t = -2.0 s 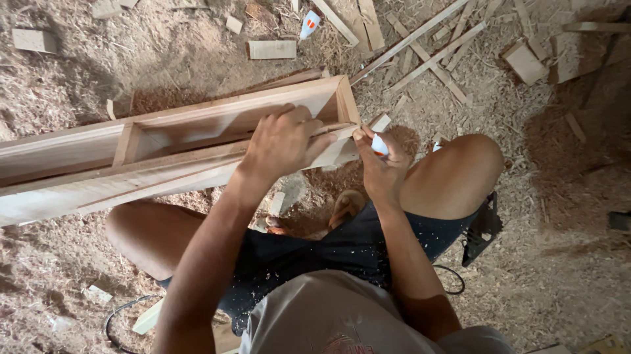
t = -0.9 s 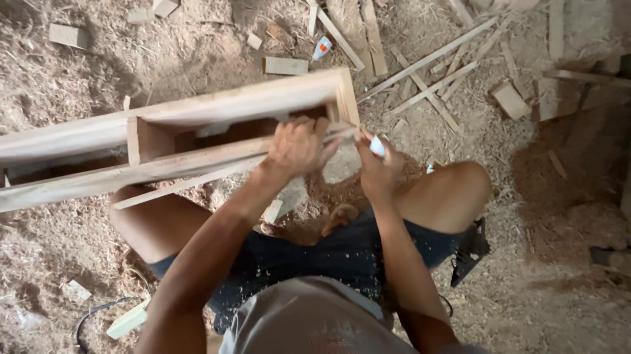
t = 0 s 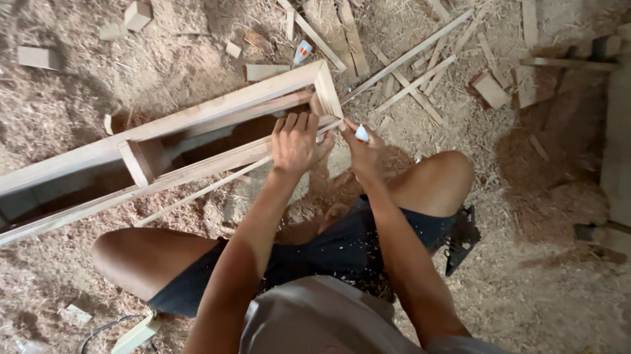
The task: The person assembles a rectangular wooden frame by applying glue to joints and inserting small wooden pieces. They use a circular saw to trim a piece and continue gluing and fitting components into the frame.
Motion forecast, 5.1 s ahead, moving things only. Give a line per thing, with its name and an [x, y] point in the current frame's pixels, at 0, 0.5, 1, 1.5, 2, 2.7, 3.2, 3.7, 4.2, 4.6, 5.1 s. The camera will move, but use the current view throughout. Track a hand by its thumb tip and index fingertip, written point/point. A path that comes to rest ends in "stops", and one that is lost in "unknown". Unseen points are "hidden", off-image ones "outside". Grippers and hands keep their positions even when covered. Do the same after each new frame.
long rectangular wooden frame: [163, 155] [161, 156] [162, 152] [161, 153] [162, 153] [162, 155] [165, 152] [171, 151] [165, 152] [168, 150] [177, 145]
small white glue bottle: [362, 134] [389, 119] [365, 121] [357, 122] [349, 123] [371, 110] [381, 74] [382, 82] [381, 84] [379, 89] [376, 92]
long thin wooden strip: [232, 177] [232, 177] [233, 175] [232, 177] [233, 177] [235, 177] [236, 174] [239, 173] [238, 173] [238, 173] [247, 169]
right hand: [340, 121]/[343, 111] [374, 118]/[365, 124] [360, 126]/[359, 114] [354, 127]/[353, 116] [344, 128]/[346, 118] [371, 113]/[370, 112] [371, 69]/[368, 69] [372, 77]/[373, 70] [368, 85]/[378, 76] [378, 84]/[387, 69] [397, 88]/[406, 84]

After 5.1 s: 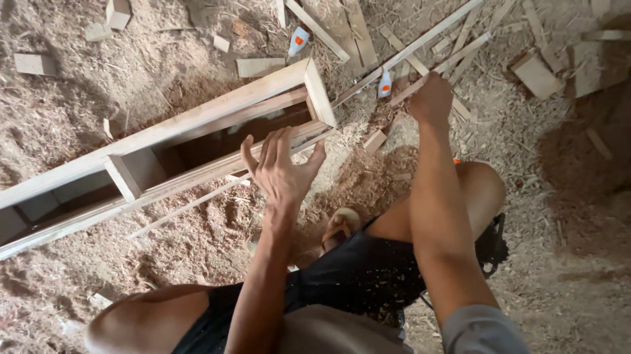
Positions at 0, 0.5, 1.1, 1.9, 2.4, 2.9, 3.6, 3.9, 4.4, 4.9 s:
long rectangular wooden frame: [143, 169] [121, 173] [126, 171] [126, 173] [142, 166] [149, 168] [140, 176] [132, 177] [154, 170] [152, 171]
long thin wooden strip: [225, 188] [220, 188] [228, 180] [227, 184] [238, 178] [241, 183] [238, 189] [221, 195] [218, 196] [215, 196]
left hand: [317, 141]/[292, 127] [318, 140]/[292, 124] [319, 133]/[283, 107] [322, 140]/[300, 128] [329, 135]/[322, 122] [324, 134]/[309, 112] [322, 142]/[310, 122] [317, 143]/[311, 139] [325, 144]/[306, 133] [320, 145]/[302, 136]
right hand: [407, 81]/[419, 75] [364, 20]/[364, 14] outside outside outside outside outside outside [342, 110]/[340, 113] [335, 141]/[323, 133]

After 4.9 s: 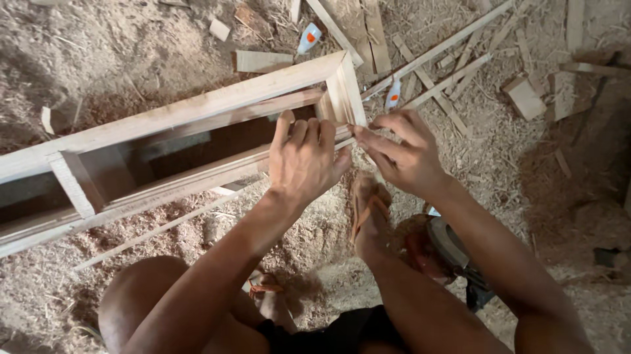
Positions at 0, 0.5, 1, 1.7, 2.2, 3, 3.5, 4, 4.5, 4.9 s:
long rectangular wooden frame: [128, 169] [134, 167] [140, 165] [151, 162] [161, 158] [171, 160] [144, 164] [138, 163] stops
small white glue bottle: [393, 94] [393, 94] [393, 94] [393, 94] [393, 94] [393, 94] [412, 92] [389, 135] [382, 134] [382, 132]
long thin wooden strip: [212, 205] [217, 201] [222, 200] [230, 199] [238, 196] [248, 193] [231, 195] [229, 195] stops
right hand: [363, 142]/[355, 131] [371, 149]/[359, 134] [372, 152]/[361, 130] [366, 156]/[356, 131] [372, 148]/[363, 131] [408, 98]/[415, 97] [398, 97]/[408, 90] [392, 144]/[396, 131] [382, 143]/[389, 132] [385, 139]/[390, 130]

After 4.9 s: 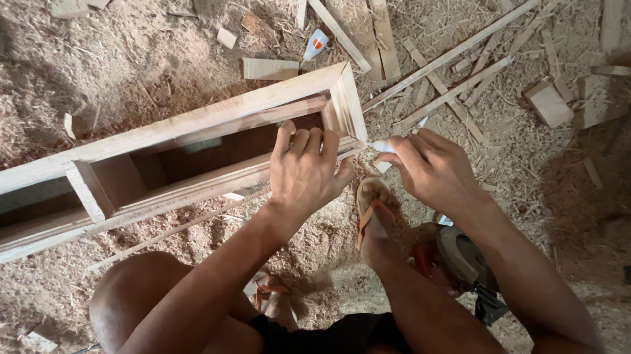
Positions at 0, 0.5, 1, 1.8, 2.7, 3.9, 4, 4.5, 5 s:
small white glue bottle: [384, 147] [384, 147] [394, 145] [416, 129] [424, 127] [422, 90] [423, 82] [424, 76] [397, 111]
long thin wooden strip: [225, 207] [227, 207] [225, 209] [205, 218] [207, 217] [154, 221] [155, 217] [183, 195] [184, 197]
left hand: [347, 158]/[326, 144] [349, 157]/[329, 143] [347, 156]/[328, 145] [351, 156]/[330, 142] [352, 156]/[330, 144] [279, 191]/[267, 155] [282, 187]/[270, 156] [310, 183]/[311, 155] [322, 168]/[305, 149]
right hand: [387, 154]/[391, 145] [388, 152]/[391, 147] [391, 153]/[393, 143] [405, 141]/[405, 130] [413, 134]/[414, 117] [413, 99]/[414, 84] [414, 94]/[415, 78] [411, 87]/[410, 77] [388, 120]/[385, 105]

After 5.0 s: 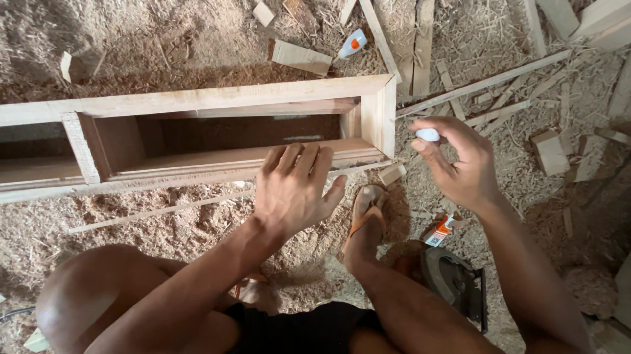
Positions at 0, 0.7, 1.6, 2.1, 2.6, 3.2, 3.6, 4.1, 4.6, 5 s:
small white glue bottle: [427, 136] [417, 154] [409, 162] [471, 101] [461, 67] [464, 31] outside [461, 1] [461, 9] [461, 9]
left hand: [339, 174]/[324, 151] [333, 174]/[320, 151] [333, 173]/[323, 152] [326, 177]/[311, 143] [221, 173]/[209, 136] [171, 195]/[146, 164] [168, 198]/[144, 165] [147, 196]/[126, 168] [145, 182]/[137, 173] [215, 211]/[212, 201]
right hand: [415, 142]/[415, 126] [410, 163]/[409, 147] [401, 166]/[397, 150] [454, 102]/[462, 100] [449, 65]/[455, 64] [451, 32]/[460, 20] outside [449, 12]/outside [479, 37]/[512, 10] [492, 324]/[491, 316]

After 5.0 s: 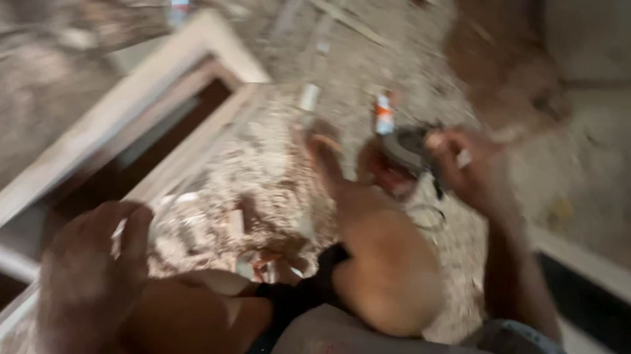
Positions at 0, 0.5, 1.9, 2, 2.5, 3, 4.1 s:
circular saw with red handle: [404, 162] [409, 159] [332, 142] [306, 172] [286, 186] [284, 172] [289, 167]
left hand: [145, 215]/[138, 210] [182, 210]/[173, 192] [121, 259]/[135, 255] [159, 262]/[156, 248] [217, 241]/[183, 222] [188, 204]/[160, 181] [194, 196]/[175, 172]
right hand: [433, 146]/[431, 141] [374, 182]/[378, 168] [376, 209]/[350, 180] [346, 224]/[305, 223] [359, 239]/[308, 233] [319, 234]/[279, 219] [307, 224]/[276, 213]

